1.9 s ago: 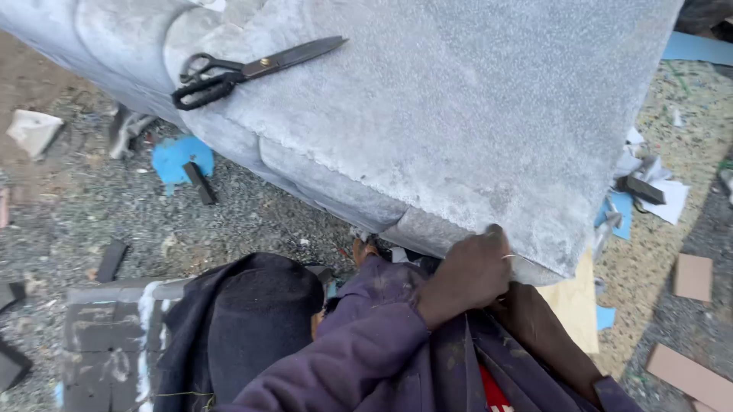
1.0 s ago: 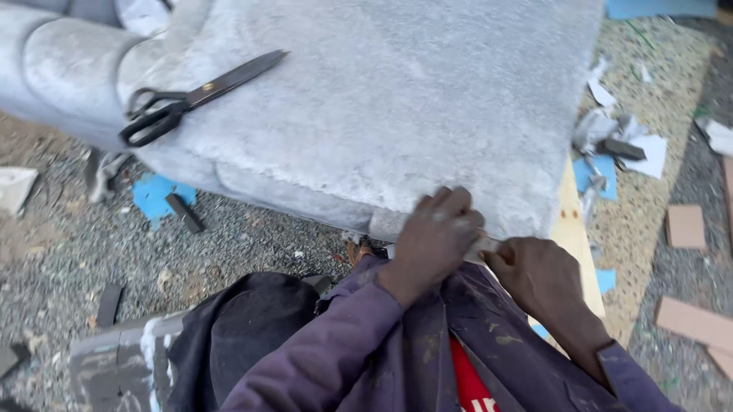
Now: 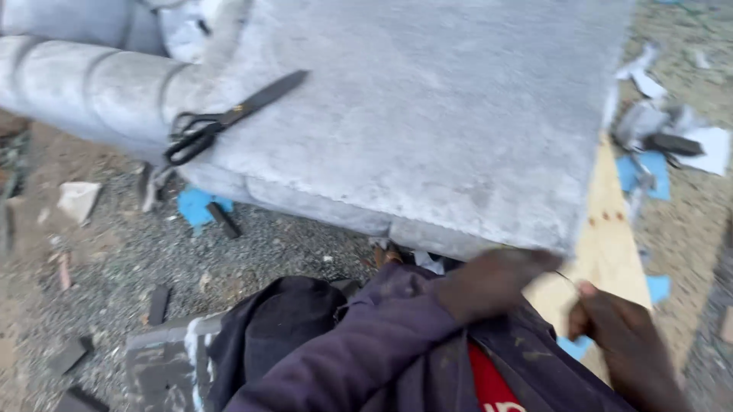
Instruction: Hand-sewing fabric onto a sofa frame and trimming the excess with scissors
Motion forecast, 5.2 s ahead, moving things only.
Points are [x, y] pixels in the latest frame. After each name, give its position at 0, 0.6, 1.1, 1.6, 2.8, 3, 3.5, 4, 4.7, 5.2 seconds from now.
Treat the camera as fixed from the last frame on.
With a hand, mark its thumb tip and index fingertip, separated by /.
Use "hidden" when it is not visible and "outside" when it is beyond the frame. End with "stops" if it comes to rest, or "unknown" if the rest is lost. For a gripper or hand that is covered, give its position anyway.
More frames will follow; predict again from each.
curved needle with thread: [565, 277] [424, 267] [477, 249] [495, 247] [504, 241] [524, 245] [525, 246] [572, 302] [468, 271] [507, 252]
left hand: [534, 289]/[565, 263] [429, 284]/[437, 296] [466, 257]/[473, 260] [487, 251]/[484, 254] [481, 250]/[479, 234] [493, 238]/[487, 237] [500, 233]/[502, 232] [534, 302]/[574, 289] [464, 270]/[468, 273] [494, 255]/[501, 254]
right hand: [582, 282]/[574, 333] [521, 292]/[496, 278] [526, 277]/[510, 274] [523, 298]/[507, 304] [528, 295]/[530, 291] [556, 231]/[547, 234] [524, 248]/[559, 271] [573, 308]/[581, 342] [518, 286]/[503, 289] [510, 282]/[500, 280]

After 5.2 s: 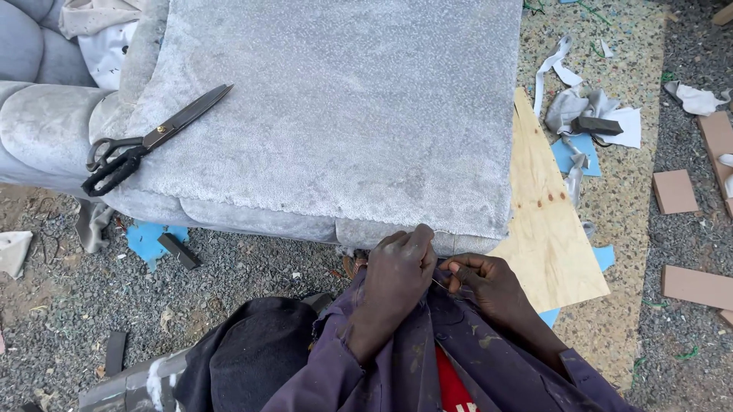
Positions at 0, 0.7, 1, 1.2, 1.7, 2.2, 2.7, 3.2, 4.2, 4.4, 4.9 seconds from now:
curved needle with thread: [436, 235] [446, 237] [451, 243] [446, 236] [461, 230] [527, 246] [416, 206] [374, 227] [413, 262] [423, 241] [444, 231]
left hand: [425, 238]/[432, 237] [435, 242]/[445, 238] [453, 249]/[451, 241] [429, 243]/[427, 230] [448, 224]/[422, 211] [513, 239]/[528, 243] [422, 214]/[428, 212] [380, 236]/[388, 232] [409, 263]/[432, 254] [426, 245]/[443, 232] [427, 239]/[426, 249]
right hand: [449, 264]/[441, 264] [449, 261]/[441, 261] [456, 272]/[444, 269] [478, 293]/[481, 287] [466, 234]/[503, 256] [530, 260]/[540, 290] [457, 268]/[447, 284] [420, 270]/[404, 273] [482, 257]/[473, 252] [496, 267]/[489, 285] [473, 264]/[457, 269]

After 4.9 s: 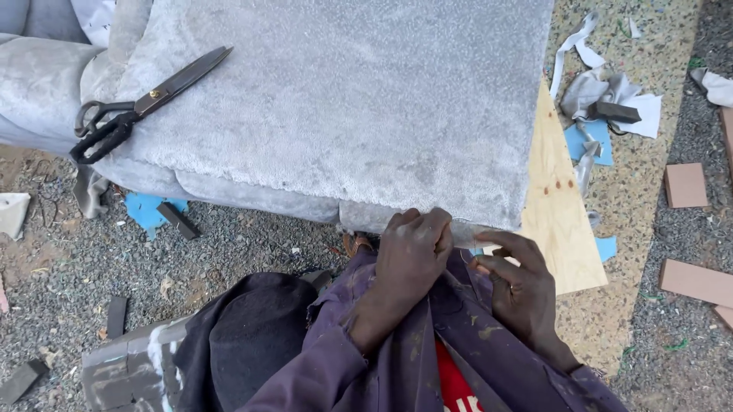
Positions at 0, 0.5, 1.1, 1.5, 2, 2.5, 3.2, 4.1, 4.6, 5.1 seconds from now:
curved needle with thread: [458, 221] [459, 222] [463, 221] [457, 223] [458, 224] [466, 219] [496, 225] [545, 268] [412, 254] [475, 227]
left hand: [440, 228]/[438, 239] [446, 229]/[453, 232] [459, 220]/[462, 227] [446, 231]/[444, 235] [444, 234]/[446, 243] [457, 221]/[460, 234] [476, 221]/[470, 213] [517, 267]/[550, 269] [425, 276]/[438, 285] [456, 230]/[457, 232]
right hand: [487, 257]/[469, 262] [483, 263]/[471, 268] [475, 258]/[465, 253] [472, 260]/[460, 265] [477, 263]/[464, 265] [474, 262]/[463, 257] [501, 214]/[523, 235] [533, 282]/[552, 309] [471, 250]/[447, 243] [476, 254]/[465, 249]

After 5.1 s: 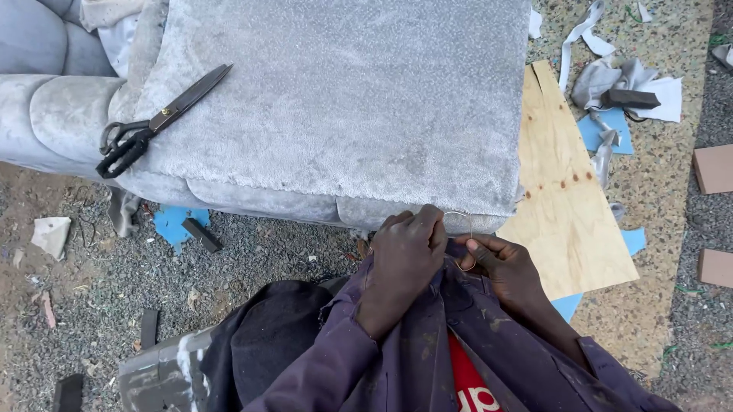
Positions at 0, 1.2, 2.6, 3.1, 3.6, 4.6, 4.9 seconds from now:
curved needle with thread: [457, 214] [459, 211] [435, 225] [432, 237] [459, 214] stops
left hand: [439, 217]/[440, 220] [441, 224]/[439, 213] [432, 225]/[444, 233] [422, 240]/[439, 235] [444, 216]/[451, 214] [444, 220]/[452, 214] [449, 215]/[455, 210]
right hand: [468, 244]/[458, 239] [474, 273]/[473, 269] [472, 256]/[470, 245] [490, 239]/[478, 239] [476, 243]/[464, 238] [472, 241]/[463, 236] [467, 240]/[459, 235]

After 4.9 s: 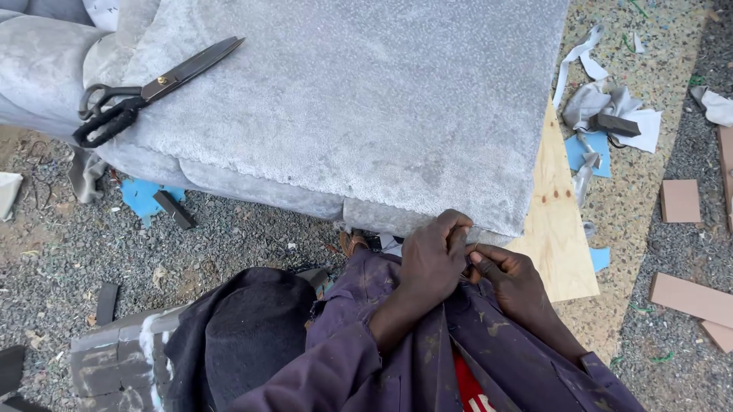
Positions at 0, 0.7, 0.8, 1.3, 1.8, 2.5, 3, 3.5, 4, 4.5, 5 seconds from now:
curved needle with thread: [473, 228] [504, 227] [514, 229] [540, 260] [466, 246] [497, 277] [483, 228] [486, 232] [487, 234] [482, 236] [490, 232]
left hand: [462, 228]/[468, 224] [470, 238]/[479, 227] [478, 237]/[486, 228] [530, 259]/[542, 256] [463, 242]/[482, 259] [499, 285]/[511, 298] [470, 226]/[471, 227] [468, 239]/[471, 238] [473, 237]/[478, 238] [460, 235]/[474, 240] [474, 250]/[462, 229]
right hand: [472, 254]/[463, 247] [546, 232]/[539, 224] [532, 214]/[529, 226] [539, 269]/[540, 296] [473, 256]/[452, 241] [509, 263]/[500, 252] [507, 264]/[491, 262] [481, 266]/[463, 267] [484, 264]/[476, 280] [489, 261]/[475, 272] [462, 279]/[459, 278]

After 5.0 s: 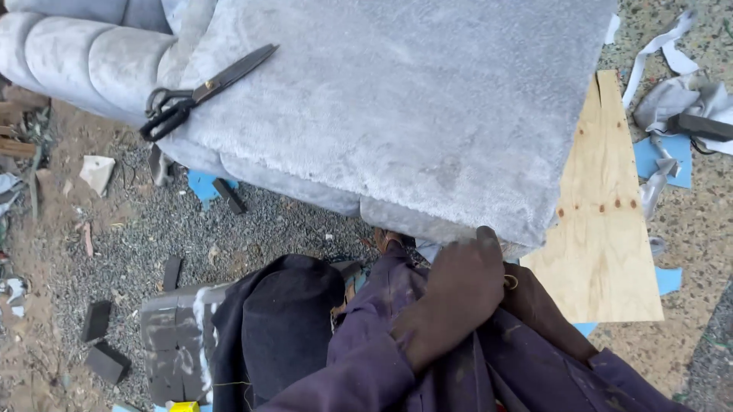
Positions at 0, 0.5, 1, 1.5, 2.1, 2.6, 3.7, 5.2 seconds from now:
curved needle with thread: [507, 243] [524, 244] [557, 266] [448, 258] [503, 240] [508, 243] [510, 241] [524, 238]
left hand: [488, 260]/[478, 238] [499, 252]/[497, 246] [547, 270]/[556, 263] [452, 276]/[460, 294] [487, 232]/[492, 236] [487, 248]/[493, 249] [506, 243]/[505, 250] [502, 259]/[508, 241]
right hand: [479, 287]/[477, 287] [592, 243]/[575, 249] [556, 279]/[579, 297] [511, 265]/[485, 248] [534, 278]/[519, 273] [519, 280]/[505, 267] [504, 283]/[487, 285] [514, 322]/[512, 320]

